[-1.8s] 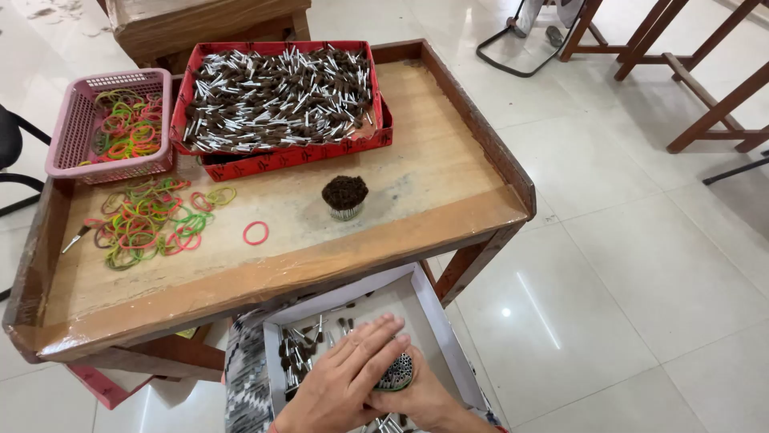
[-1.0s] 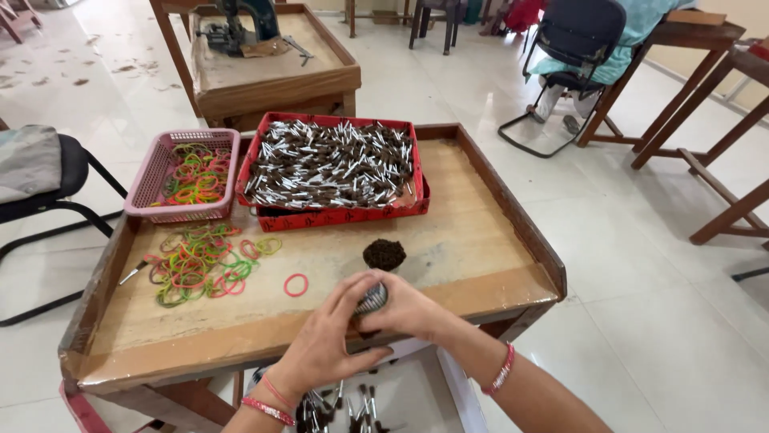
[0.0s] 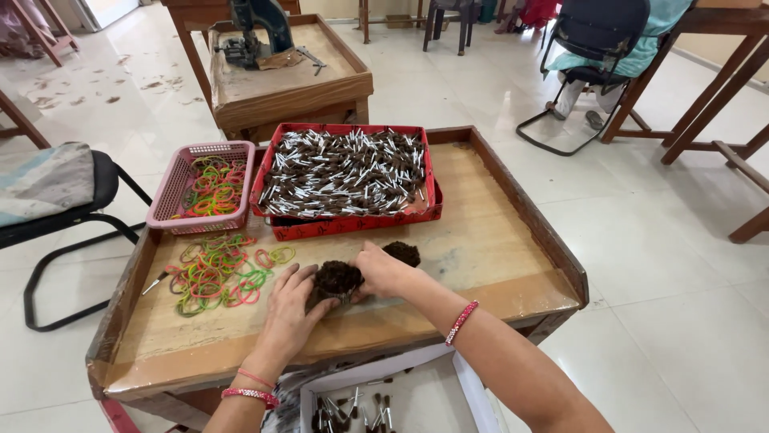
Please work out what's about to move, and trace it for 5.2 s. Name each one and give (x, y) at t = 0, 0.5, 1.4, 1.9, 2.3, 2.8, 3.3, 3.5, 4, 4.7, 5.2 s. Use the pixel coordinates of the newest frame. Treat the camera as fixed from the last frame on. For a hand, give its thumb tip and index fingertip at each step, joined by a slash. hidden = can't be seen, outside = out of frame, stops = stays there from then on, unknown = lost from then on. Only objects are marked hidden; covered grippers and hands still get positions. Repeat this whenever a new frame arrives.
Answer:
banded bundle of brown brush heads: (338, 281) (343, 272) (361, 260) (362, 268) (368, 274) (370, 265) (360, 265) (369, 269) (357, 272) (446, 240) (446, 240)
white cardboard tray: (394, 403) (394, 403) (394, 403) (394, 403) (394, 403) (394, 403) (394, 403) (394, 403) (394, 403) (405, 432) outside
left hand: (332, 302)/(315, 275) (341, 294)/(323, 269) (380, 267)/(367, 241) (375, 286)/(366, 247) (381, 257)/(381, 229) (386, 253)/(381, 227) (378, 280)/(374, 252) (376, 276)/(370, 248) (368, 298)/(359, 236) (343, 388)/(342, 369) (332, 411)/(321, 399)
right hand: (356, 300)/(355, 276) (362, 289)/(358, 259) (412, 273)/(413, 259) (413, 276)/(414, 264) (414, 276)/(415, 263) (416, 272)/(416, 260) (418, 271)/(418, 261) (418, 272)/(417, 262) (426, 269)/(428, 255) (483, 400)/(485, 365) (448, 406)/(447, 377)

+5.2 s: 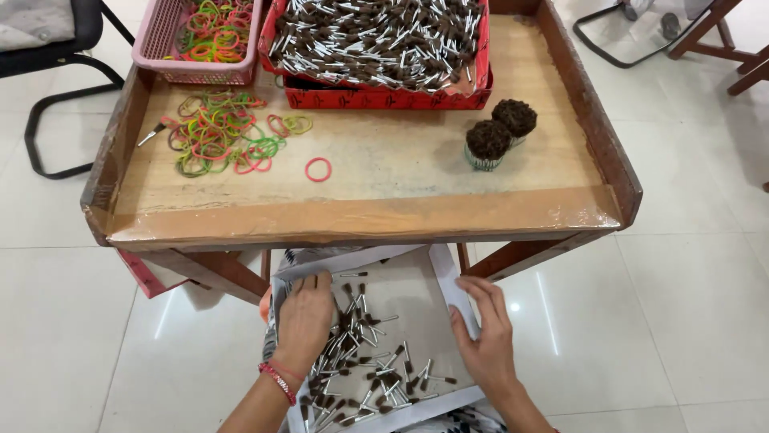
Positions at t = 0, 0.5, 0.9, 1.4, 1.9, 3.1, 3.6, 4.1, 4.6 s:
loose bunch of metal-stemmed brush heads: hidden hidden hidden (402, 344) (416, 344) (380, 350) (382, 357) (391, 357) (395, 349)
left hand: (333, 295)/(323, 282) (340, 296)/(353, 285) (359, 315)/(360, 300) (349, 321)/(344, 308) (344, 344)/(359, 330) (370, 350)/(376, 336) (364, 351)/(374, 336) (301, 307)/(311, 299) (378, 376)/(393, 352)
right hand: (448, 310)/(453, 284) (398, 337)/(383, 328) (396, 339)/(392, 318) (403, 334)/(386, 331) (419, 332)/(400, 337) (376, 358)/(364, 358) (382, 358)/(369, 361) (387, 350)/(376, 364) (397, 335)/(385, 338)

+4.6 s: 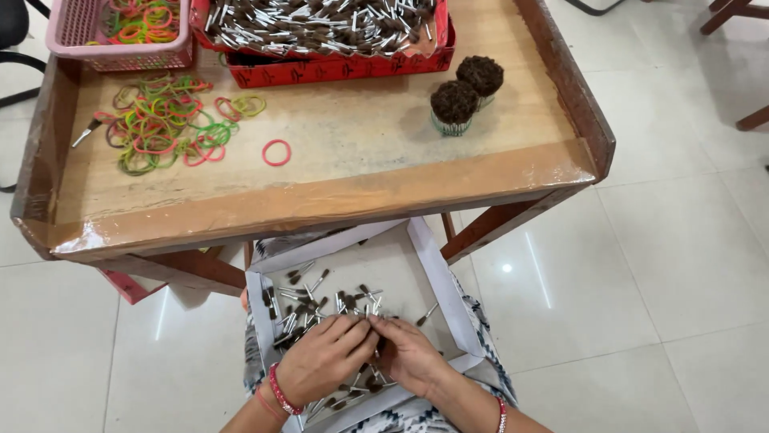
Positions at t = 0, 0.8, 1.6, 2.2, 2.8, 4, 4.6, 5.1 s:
loose bunch of metal-stemmed brush heads: (377, 331) (383, 322) (379, 335) (384, 331) (370, 337) (384, 323) (381, 329) (361, 346)
left hand: (361, 360)/(374, 335) (343, 352)/(345, 341) (382, 360)/(372, 292) (332, 304)/(331, 290) (338, 325)/(345, 306) (311, 364)/(308, 348) (330, 350)/(323, 340) (347, 354)/(340, 331)
right hand: (379, 316)/(367, 320) (378, 321)/(367, 329) (381, 327)/(368, 329) (379, 320)/(371, 330) (372, 317)/(360, 332) (383, 313)/(369, 313) (375, 319)/(369, 332) (360, 328)/(343, 335)

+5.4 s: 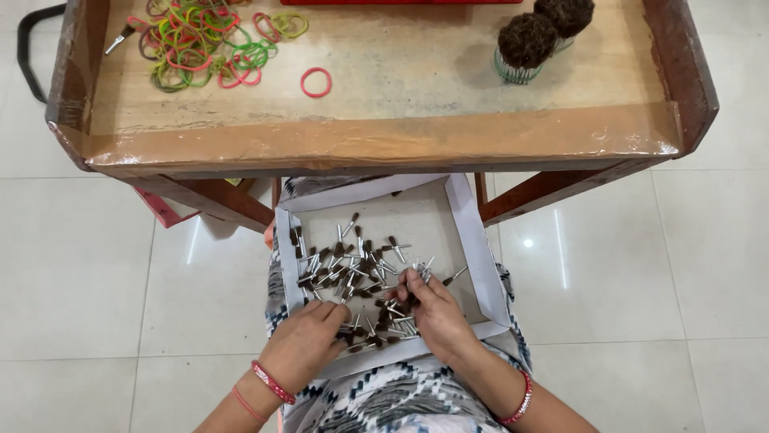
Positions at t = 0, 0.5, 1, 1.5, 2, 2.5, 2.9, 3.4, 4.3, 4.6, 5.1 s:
loose bunch of metal-stemmed brush heads: (416, 283) (390, 312) (399, 293) (405, 287) (418, 277) (452, 291) (424, 292) (418, 289) (440, 295) (482, 276) (486, 278)
left hand: (344, 339)/(343, 315) (374, 328)/(379, 303) (367, 295)/(373, 281) (379, 283)/(382, 259) (396, 310)/(402, 292) (388, 313)/(385, 302) (402, 316)/(391, 283) (399, 289)/(400, 275) (421, 305)/(420, 282) (419, 304)/(423, 288) (434, 313)/(436, 294)
right hand: (414, 272)/(401, 282) (396, 289)/(376, 303) (391, 293)/(377, 290) (399, 283)/(383, 287) (418, 271)/(408, 273) (446, 289)/(437, 283) (425, 283)/(405, 286) (411, 293)/(397, 294) (432, 288)/(417, 284) (480, 269)/(468, 275) (485, 266)/(475, 276)

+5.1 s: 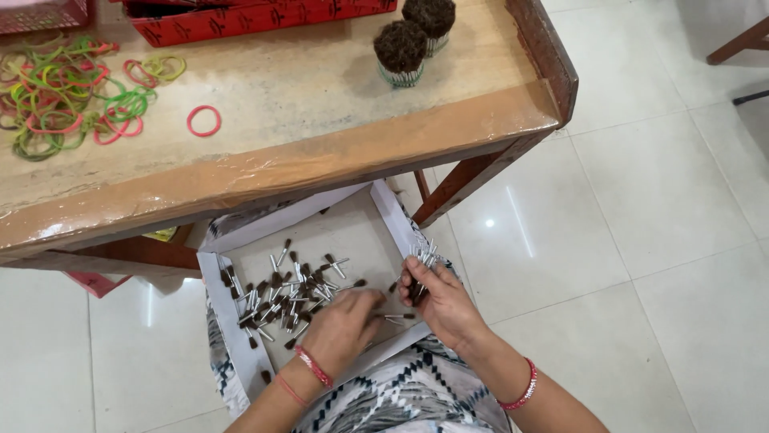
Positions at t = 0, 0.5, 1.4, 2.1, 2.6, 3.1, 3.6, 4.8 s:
loose bunch of metal-stemmed brush heads: (419, 272) (398, 282) (373, 293) (354, 297) (363, 281) (353, 306) (359, 329) (367, 293)
left hand: (378, 317)/(376, 299) (352, 307)/(347, 287) (312, 365)/(319, 346) (319, 304)/(322, 289) (354, 328)/(348, 310) (351, 334)/(332, 274) (343, 349)/(337, 297) (344, 322)/(332, 291)
right hand: (416, 261)/(409, 273) (394, 272)/(385, 285) (366, 291)/(357, 298) (351, 294)/(341, 293) (359, 273)/(351, 276) (346, 305)/(339, 302) (347, 319)/(348, 329) (363, 279)/(351, 282)

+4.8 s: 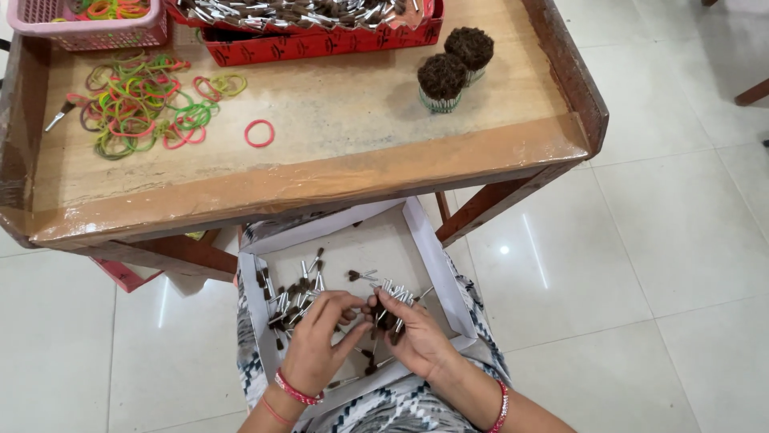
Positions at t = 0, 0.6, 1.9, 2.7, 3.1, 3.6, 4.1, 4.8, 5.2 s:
left hand: (371, 332)/(362, 301) (356, 322)/(353, 308) (352, 284)/(354, 270) (330, 302)/(334, 286) (354, 320)/(362, 298) (331, 317)/(339, 296) (358, 339)/(369, 318) (358, 323)/(360, 295) (360, 330)/(375, 306)
right hand: (389, 293)/(376, 295) (389, 292)/(374, 296) (395, 304)/(385, 297) (389, 304)/(383, 305) (383, 299)/(371, 306) (386, 298)/(378, 300) (377, 304)/(371, 305) (384, 290)/(372, 289) (381, 293)/(372, 293)

